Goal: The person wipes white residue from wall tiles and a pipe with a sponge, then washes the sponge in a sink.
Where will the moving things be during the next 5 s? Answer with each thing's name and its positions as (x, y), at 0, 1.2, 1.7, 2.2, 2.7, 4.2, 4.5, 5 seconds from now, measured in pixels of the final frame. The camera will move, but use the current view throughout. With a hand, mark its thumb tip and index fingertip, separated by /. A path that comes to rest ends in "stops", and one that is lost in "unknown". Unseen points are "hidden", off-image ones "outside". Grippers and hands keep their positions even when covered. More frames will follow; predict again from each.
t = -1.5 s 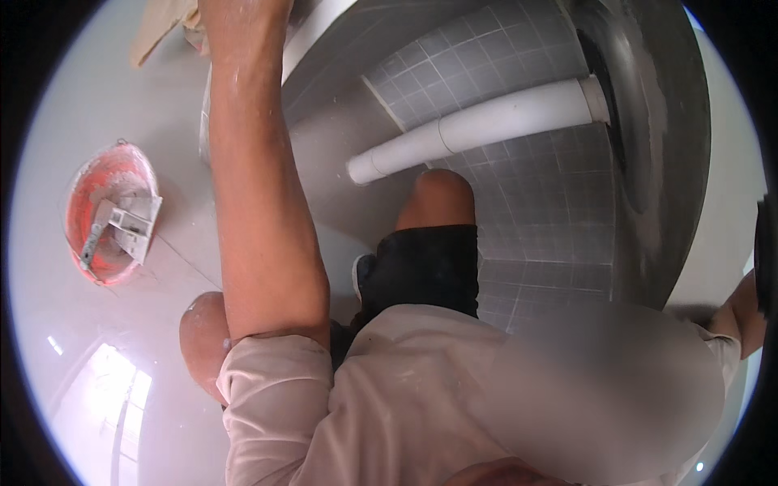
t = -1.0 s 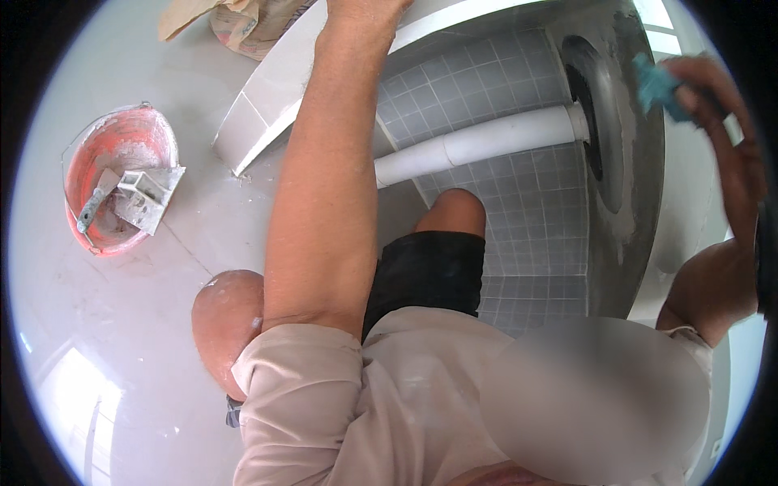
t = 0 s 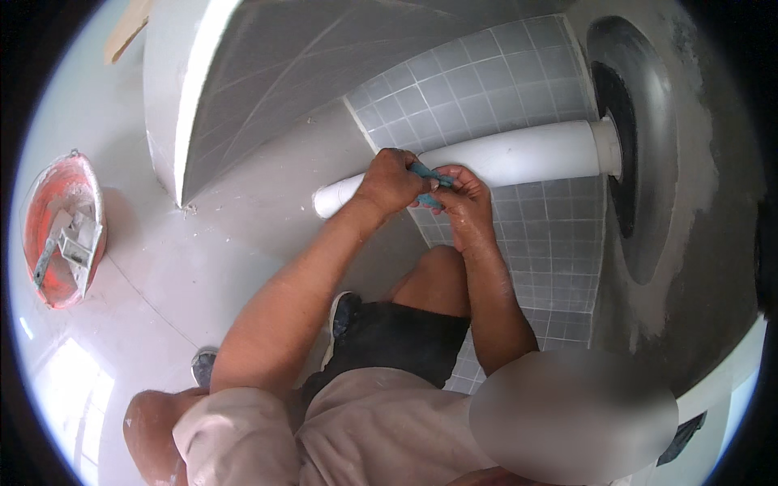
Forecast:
small teal sponge: (429, 186) (658, 59) (632, 61) (665, 140) (655, 238) (610, 160) (614, 203) (620, 276)
left hand: (434, 185)/(424, 181) (652, 108)/(662, 74) (643, 115)/(635, 88) (649, 202)/(664, 150) (622, 289)/(641, 245) (432, 225)/(416, 185) (403, 200)/(394, 163) (367, 172)/(364, 143)
right hand: (432, 185)/(434, 175) (416, 205)/(430, 191) (405, 208)/(407, 196) (419, 221)/(414, 216) (559, 236)/(559, 221) (605, 157)/(604, 139) (617, 214)/(624, 197) (624, 279)/(627, 253)

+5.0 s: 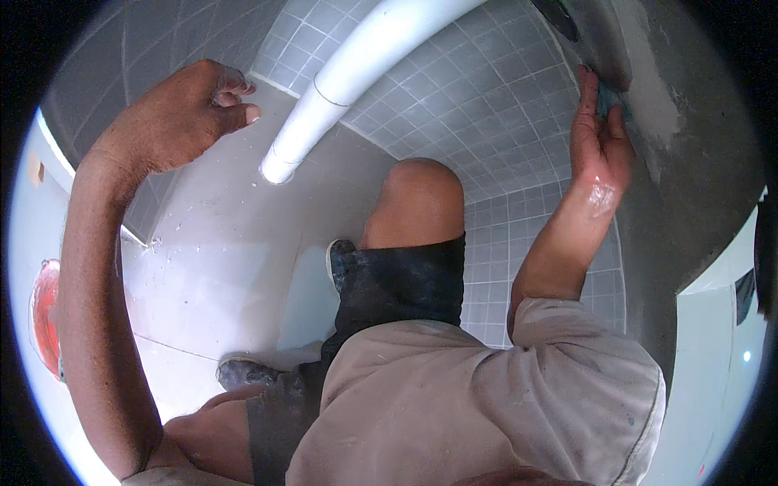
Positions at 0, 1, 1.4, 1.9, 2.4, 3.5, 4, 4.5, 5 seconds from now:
small teal sponge: (607, 103) outside outside hidden (543, 72) outside hidden hidden hidden
left hand: (240, 115)/(234, 94) outside outside unknown
right hand: (612, 106)/(602, 75) (414, 149)/(418, 124) (419, 140)/(413, 121) (435, 144)/(431, 126) (402, 142)/(409, 110) outside unknown

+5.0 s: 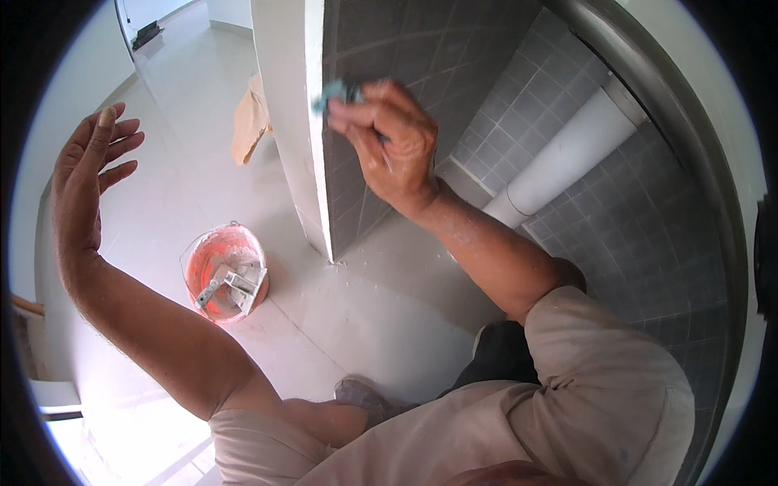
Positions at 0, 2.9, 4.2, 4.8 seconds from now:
small teal sponge: (336, 98) (570, 257) (579, 305) (539, 261)
left hand: (113, 107)/(122, 111) (369, 255)/(364, 230) (355, 318)/(346, 311) (355, 318)/(349, 313)
right hand: (346, 115)/(339, 113) (567, 257)/(566, 253) (568, 311)/(575, 312) (536, 266)/(540, 262)

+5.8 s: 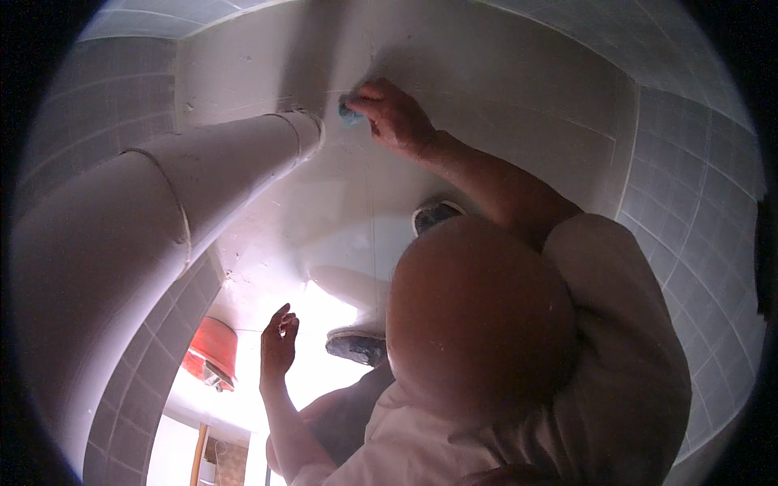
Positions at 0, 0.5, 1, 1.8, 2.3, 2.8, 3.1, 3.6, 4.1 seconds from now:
small teal sponge: (350, 109) (295, 19) (257, 65) hidden hidden (363, 138) (341, 130) (278, 68) (227, 24)
left hand: (292, 319)/(286, 306) (296, 322)/(290, 308) (296, 318)/(292, 306) (292, 327)/(287, 314) (288, 327)/(282, 313) (297, 328)/(290, 316) (270, 305)/(262, 305) (273, 306)/(272, 318) (276, 310)/(271, 322)
right hand: (382, 84)/(368, 73) (311, 23)/(303, 16) (262, 61)/(253, 62) (492, 94)/(490, 78) (420, 58)/(407, 41) (381, 153)/(360, 140) (362, 135)/(340, 128) (408, 21)/(403, 7) (242, 26)/(237, 18)

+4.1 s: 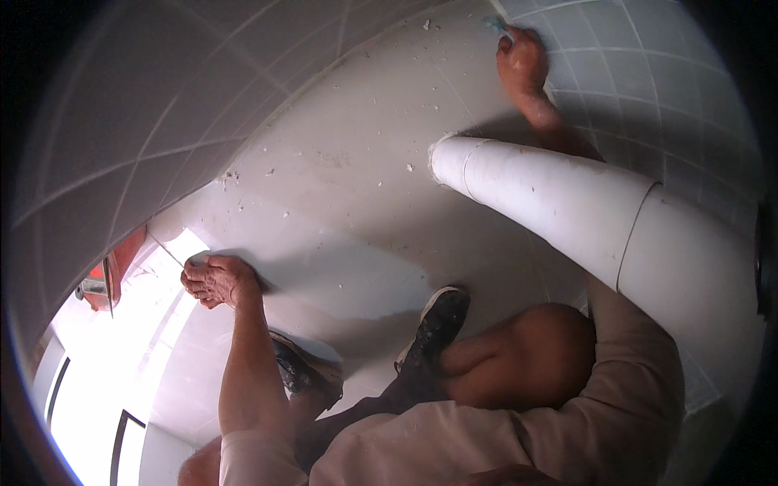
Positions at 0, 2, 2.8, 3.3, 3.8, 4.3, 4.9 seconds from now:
small teal sponge: (497, 27) (494, 77) hidden hidden (431, 57) (426, 101) (334, 158)
left hand: (208, 255)/(189, 262) (209, 253)/(191, 263) (261, 435)/(251, 371) (217, 454)/(202, 393) (220, 459)/(199, 401) (215, 448)/(199, 406) (229, 468)/(218, 422)
right hand: (500, 43)/(504, 35) (505, 88)/(492, 73) (415, 95)/(411, 91) (439, 62)/(440, 62) (452, 64)/(450, 51) (418, 118)/(418, 119) (348, 174)/(342, 160)

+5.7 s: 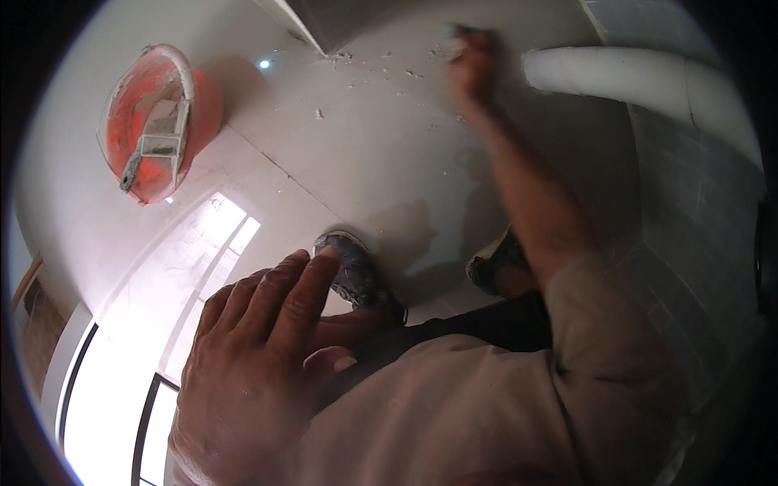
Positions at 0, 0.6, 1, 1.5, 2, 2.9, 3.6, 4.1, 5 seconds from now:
small teal sponge: (458, 34) (445, 118) (420, 113) (382, 152) (408, 95) (376, 73) (307, 84) (268, 123) (252, 57)
left hand: (317, 358)/(323, 254) (329, 356)/(351, 256) (345, 344)/(339, 248) (314, 348)/(257, 262) (337, 350)/(283, 257) (336, 380)/(287, 290) (335, 409)/(264, 326) (320, 419)/(245, 345) (298, 409)/(246, 359)
right hand: (461, 45)/(457, 32) (462, 135)/(461, 115) (439, 139)/(435, 110) (402, 155)/(388, 152) (410, 113)/(412, 94) (390, 93)/(381, 74) (321, 107)/(312, 87) (289, 114)/(269, 110) (267, 57)/(260, 54)

